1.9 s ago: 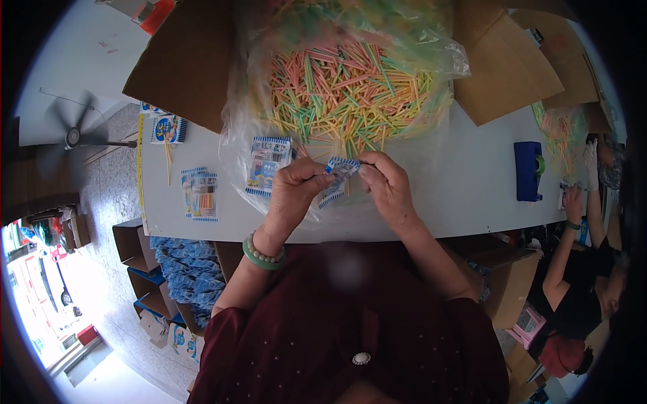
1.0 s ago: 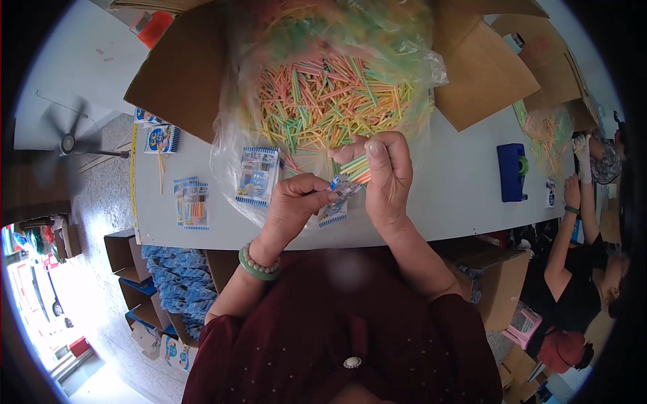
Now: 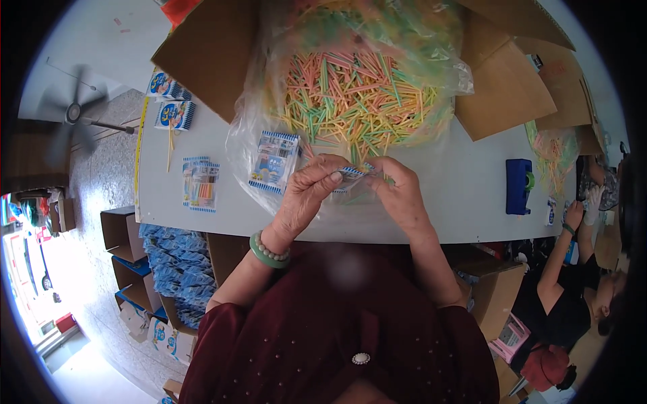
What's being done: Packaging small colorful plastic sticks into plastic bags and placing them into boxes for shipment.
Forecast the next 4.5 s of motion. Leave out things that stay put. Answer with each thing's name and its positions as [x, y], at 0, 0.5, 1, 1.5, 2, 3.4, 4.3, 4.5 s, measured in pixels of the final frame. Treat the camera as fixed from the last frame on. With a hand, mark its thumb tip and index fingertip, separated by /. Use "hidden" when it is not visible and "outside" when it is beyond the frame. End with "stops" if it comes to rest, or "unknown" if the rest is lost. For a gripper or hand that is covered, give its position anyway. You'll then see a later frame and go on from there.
small clear bag with blue striped edges: [349, 179] [314, 198] [220, 194] [216, 197] stops
left hand: [339, 177]/[349, 167] [333, 195]/[331, 178] [227, 186]/[224, 179] [330, 221]/[335, 212] [341, 213]/[346, 202] [327, 193]/[335, 188] [322, 199]/[329, 190] [311, 197]/[314, 184]
right hand: [369, 181]/[368, 167] [348, 190]/[350, 186] [341, 194]/[342, 188] [321, 191]/[314, 176] [373, 202]/[374, 193] [370, 194]/[371, 192] [363, 200]/[366, 200] [361, 198]/[364, 198]

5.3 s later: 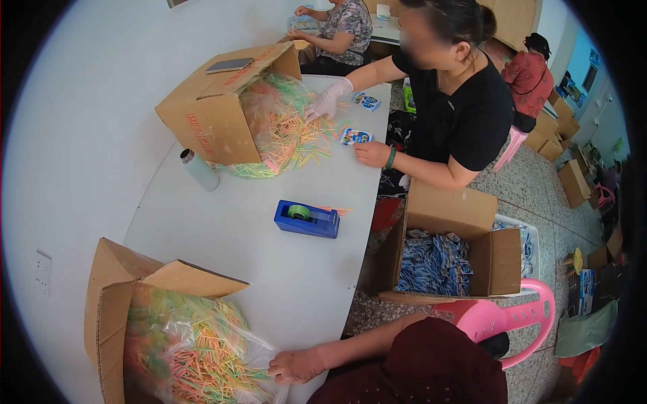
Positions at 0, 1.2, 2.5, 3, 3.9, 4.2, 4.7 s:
bunch of colorful plastic sticks: hidden hidden hidden hidden hidden [254, 351] [266, 386]
left hand: [271, 403]/[265, 402] outside outside/[284, 400] [288, 403]/[282, 396] [287, 397]/[279, 385] [285, 396]/[276, 385] [288, 402]/[283, 396]
right hand: [286, 383]/[288, 379] [280, 390]/[274, 390] [291, 387]/[283, 387] [258, 375]/[257, 371] [260, 362]/[256, 358] [261, 352]/[258, 348] [270, 381]/[265, 378]

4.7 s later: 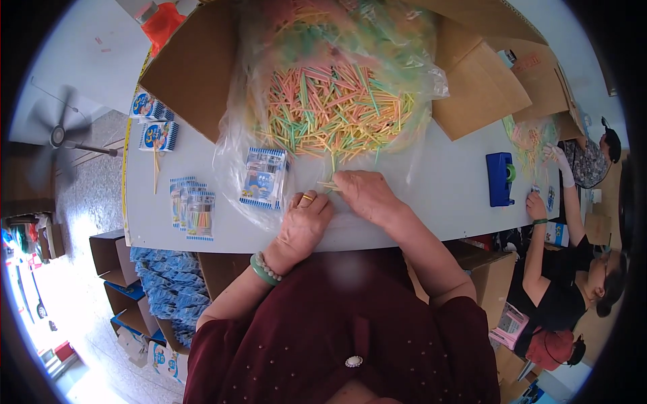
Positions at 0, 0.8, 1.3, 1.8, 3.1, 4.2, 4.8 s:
bunch of colorful plastic sticks: [331, 185] [365, 175] [386, 173] hidden [369, 169] [375, 180] [374, 178]
left hand: [320, 217]/[328, 209] [337, 222]/[349, 210] [334, 222]/[346, 210] [315, 169]/[317, 151] [342, 194]/[337, 179] [336, 189]/[343, 185] [336, 175]/[337, 179]
right hand: [342, 187]/[344, 181] [368, 186]/[378, 183] [373, 174]/[379, 172] [307, 183]/[306, 174] [364, 152]/[364, 149] [359, 180]/[365, 169] [364, 176]/[360, 167]

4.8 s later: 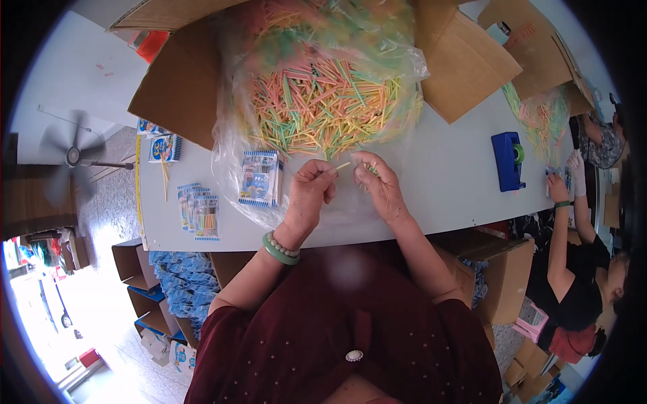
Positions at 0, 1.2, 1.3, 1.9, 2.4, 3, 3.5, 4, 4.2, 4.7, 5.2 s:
bunch of colorful plastic sticks: [370, 170] [343, 186] [342, 185] [352, 181] [352, 181] [344, 166] [341, 167] [344, 188] [344, 183] [345, 185] hidden
small clear bag with blue striped edges: [260, 177] [260, 177] [260, 178] [320, 193] [325, 194] [332, 193] [344, 201] [342, 205] [344, 204] [341, 205] [337, 199]
left hand: [332, 170]/[333, 174] [243, 176]/[237, 179] [239, 175]/[234, 177] [320, 182]/[314, 196] [321, 187]/[313, 197] [325, 193]/[318, 198] [340, 199]/[336, 203] [340, 196]/[337, 199] [340, 196]/[335, 205] [340, 197]/[340, 200] [338, 195]/[338, 195]
right hand: [359, 169]/[356, 159] [339, 186]/[339, 180] [340, 185]/[339, 180] [336, 181]/[338, 178] [335, 183]/[337, 179] [360, 135]/[351, 137] [360, 143]/[356, 144] [340, 165]/[340, 172] [355, 165]/[352, 168] [356, 160]/[353, 166] [343, 160]/[340, 168]

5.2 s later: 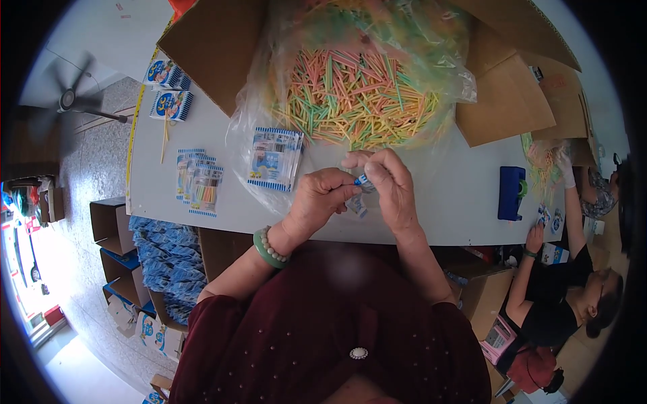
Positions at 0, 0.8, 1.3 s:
small clear bag with blue striped edges: [358, 196] [356, 181] [362, 186]
left hand: [357, 192]/[356, 192] [344, 186]/[348, 165] [350, 190]/[352, 190]
right hand: [376, 159]/[368, 166] [376, 182]/[376, 176] [363, 194]/[361, 187]

